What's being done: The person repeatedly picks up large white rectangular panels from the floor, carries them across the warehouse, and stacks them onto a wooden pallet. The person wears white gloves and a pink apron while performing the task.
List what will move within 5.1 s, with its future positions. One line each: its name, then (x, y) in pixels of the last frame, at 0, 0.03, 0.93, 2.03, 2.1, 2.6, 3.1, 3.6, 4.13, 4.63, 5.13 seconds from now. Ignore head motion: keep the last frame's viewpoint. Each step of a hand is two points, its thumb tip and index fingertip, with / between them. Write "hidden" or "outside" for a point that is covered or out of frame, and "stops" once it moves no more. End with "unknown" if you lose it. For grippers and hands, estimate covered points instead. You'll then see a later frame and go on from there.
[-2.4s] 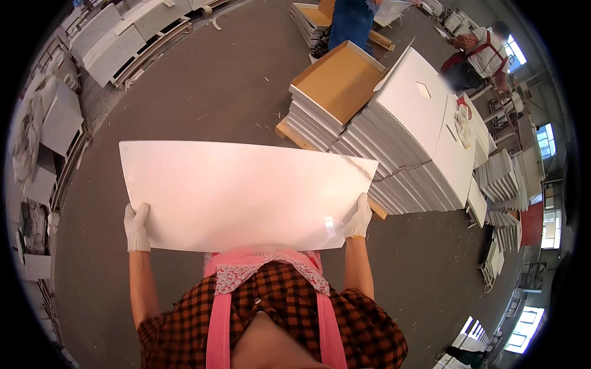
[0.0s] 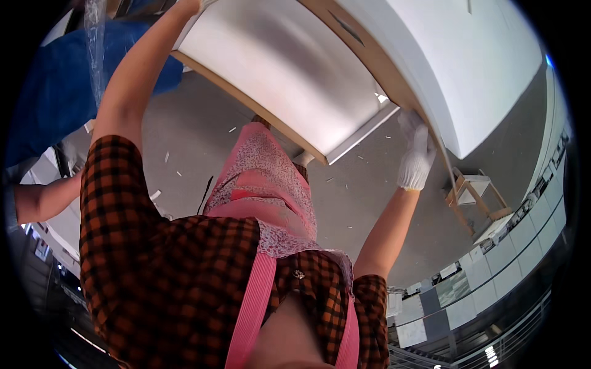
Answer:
left hand: outside (230, 2)/outside (337, 187)/(333, 178) (481, 184)/(477, 177) (485, 184)/(481, 178) (514, 186)/(511, 182) (528, 155)/(525, 151) (540, 143)/(537, 140) (542, 127)/(540, 123) (553, 127)/(552, 125) (558, 113)/(556, 111)
right hand: (417, 126)/(415, 118) (427, 124)/(420, 115) (332, 239)/(328, 234) (449, 190)/(447, 191) (471, 186)/(468, 185) (494, 190)/(492, 190) (518, 170)/(516, 172) (530, 160)/(528, 159) (541, 142)/(540, 142) (552, 140)/(550, 139) (547, 138)/(546, 137)

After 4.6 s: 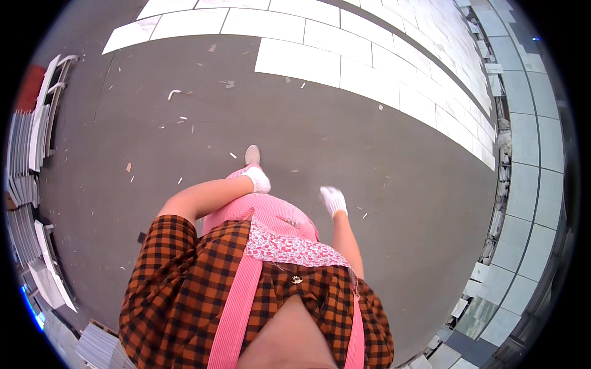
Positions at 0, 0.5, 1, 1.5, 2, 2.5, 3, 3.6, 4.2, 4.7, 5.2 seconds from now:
large white rectangular panel: (298, 63) (298, 63) (298, 63) (298, 63) (298, 63) (298, 63) (298, 63) (298, 63) (298, 63) (306, 64) (314, 60)
thin metal hook rod with white handle: (208, 106) (208, 106) (208, 106) (207, 122) (200, 98) (282, 42) (317, 58) (314, 64) (308, 81) (311, 74) (320, 68)
left hand: (261, 192)/(258, 191) (260, 102)/(255, 107) (241, 98)/(233, 104) (218, 137)/(215, 145) (204, 129)/(206, 131) (248, 72)/(244, 74) (280, 85)/(278, 88) (283, 87)/(280, 92) (280, 88)/(278, 94) (276, 74)/(274, 79) (277, 44)/(276, 37)
right hand: (321, 190)/(321, 189) (343, 161)/(341, 162) (340, 98)/(337, 102) (320, 80)/(316, 86) (305, 86)/(304, 86) (313, 80)/(312, 77) (323, 84)/(321, 88) (316, 90)/(313, 92) (306, 99)/(303, 103) (309, 87)/(305, 92) (317, 96)/(315, 101)

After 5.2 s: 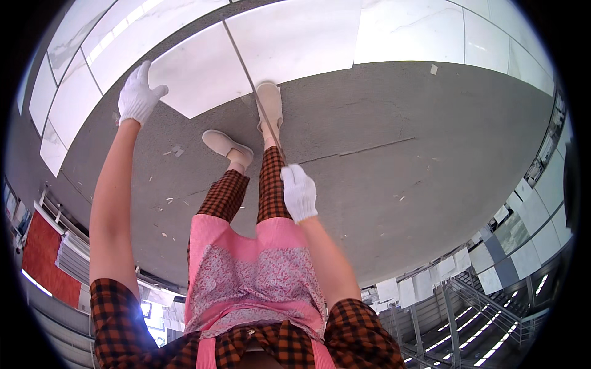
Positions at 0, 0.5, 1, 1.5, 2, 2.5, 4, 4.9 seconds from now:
large white rectangular panel: (254, 53) (268, 79) (268, 112) (229, 111) (196, 207) (225, 224) (237, 291) (254, 314)
thin metal hook rod with white handle: (265, 115) (389, 172) hidden hidden hidden hidden hidden hidden
left hand: (161, 85)/(148, 66) (175, 116)/(168, 116) (139, 147)/(161, 150) (122, 160)/(135, 154) (138, 289)/(152, 271) (229, 314)/(233, 293) (291, 291)/(290, 282) (290, 317)/(287, 316)
right hand: (285, 170)/(286, 170) (394, 157)/(388, 157) (389, 78)/(369, 72) (395, 52)/(388, 62) (289, 36)/(294, 50) (107, 124)/(134, 98) (193, 312)/(195, 308) (217, 320)/(220, 320)

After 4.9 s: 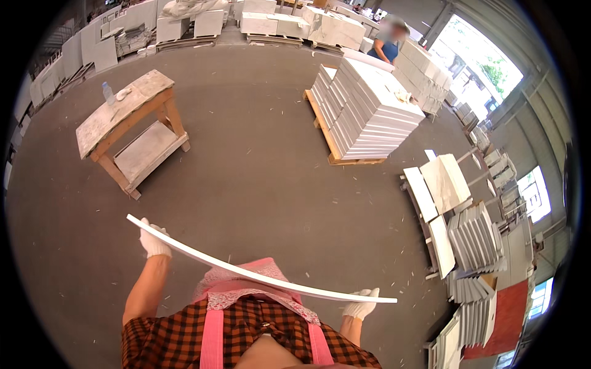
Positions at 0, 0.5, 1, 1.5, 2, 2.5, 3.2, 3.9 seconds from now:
large white rectangular panel: (254, 275) (266, 145) (280, 74) (286, 54) (311, 57) (322, 77) (340, 91) (340, 88)
left hand: (141, 219)/(151, 225) (185, 118)/(192, 118) (223, 52)/(228, 55) (256, 35)/(258, 37) (319, 38)/(317, 43) (344, 74)/(343, 76) (366, 92)/(364, 96) (336, 73)/(334, 74)
right hand: (377, 290)/(367, 297) (364, 162)/(358, 161) (346, 92)/(338, 92) (334, 78)/(328, 76) (314, 79)/(314, 83) (299, 79)/(297, 84) (316, 89)/(314, 93) (323, 81)/(320, 87)

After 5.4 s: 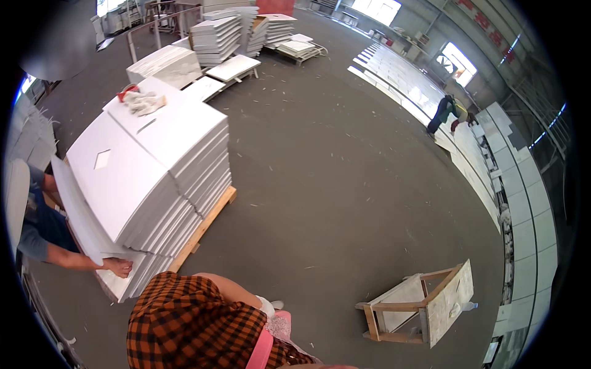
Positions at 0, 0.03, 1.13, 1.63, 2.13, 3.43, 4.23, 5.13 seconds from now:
left hand: (269, 322)/(266, 319) (274, 317)/(271, 315) (394, 220)/(389, 220) (425, 206)/(421, 206) (446, 198)/(443, 197) (470, 185)/(467, 185) (463, 173)/(460, 173) (450, 181)/(450, 181)
right hand: (294, 339)/(291, 340) (297, 337)/(294, 337) (381, 286)/(378, 290) (450, 217)/(447, 218) (443, 239)/(442, 241) (470, 216)/(469, 217) (477, 184)/(475, 186) (470, 187)/(468, 189)

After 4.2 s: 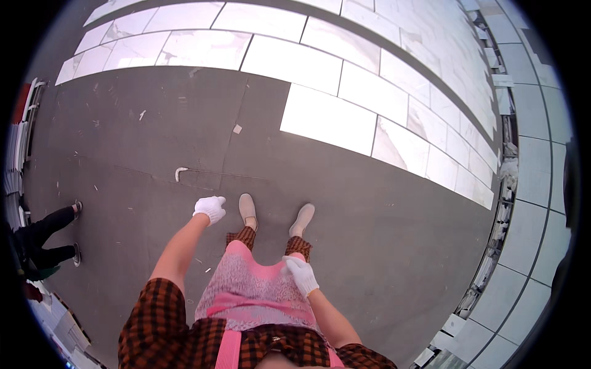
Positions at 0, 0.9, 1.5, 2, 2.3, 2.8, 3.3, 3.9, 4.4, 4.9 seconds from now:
large white rectangular panel: (330, 120) (330, 120) (330, 120) (330, 120) (330, 120) (330, 120) (330, 120) (330, 134) (316, 157) (303, 167)
thin metal hook rod with white handle: (222, 174) (220, 203) (306, 193) (344, 154) (335, 148) (330, 154) (321, 158) (330, 163) (374, 234) (355, 216)
left hand: (220, 211)/(220, 203) (221, 204)/(220, 204) (287, 175)/(289, 174) (292, 188)/(287, 190) (299, 189)/(295, 190) (300, 194)/(298, 196) (291, 175)/(287, 178) (273, 109)/(278, 95) (258, 134)/(250, 134) (227, 142)/(229, 141)
right hand: (288, 261)/(284, 259) (270, 253)/(262, 254) (315, 221)/(313, 214) (344, 168)/(341, 176) (336, 157)/(333, 165) (329, 164)/(326, 171) (320, 164)/(315, 170) (336, 194)/(330, 200) (374, 232)/(370, 238) (376, 171)/(370, 168)

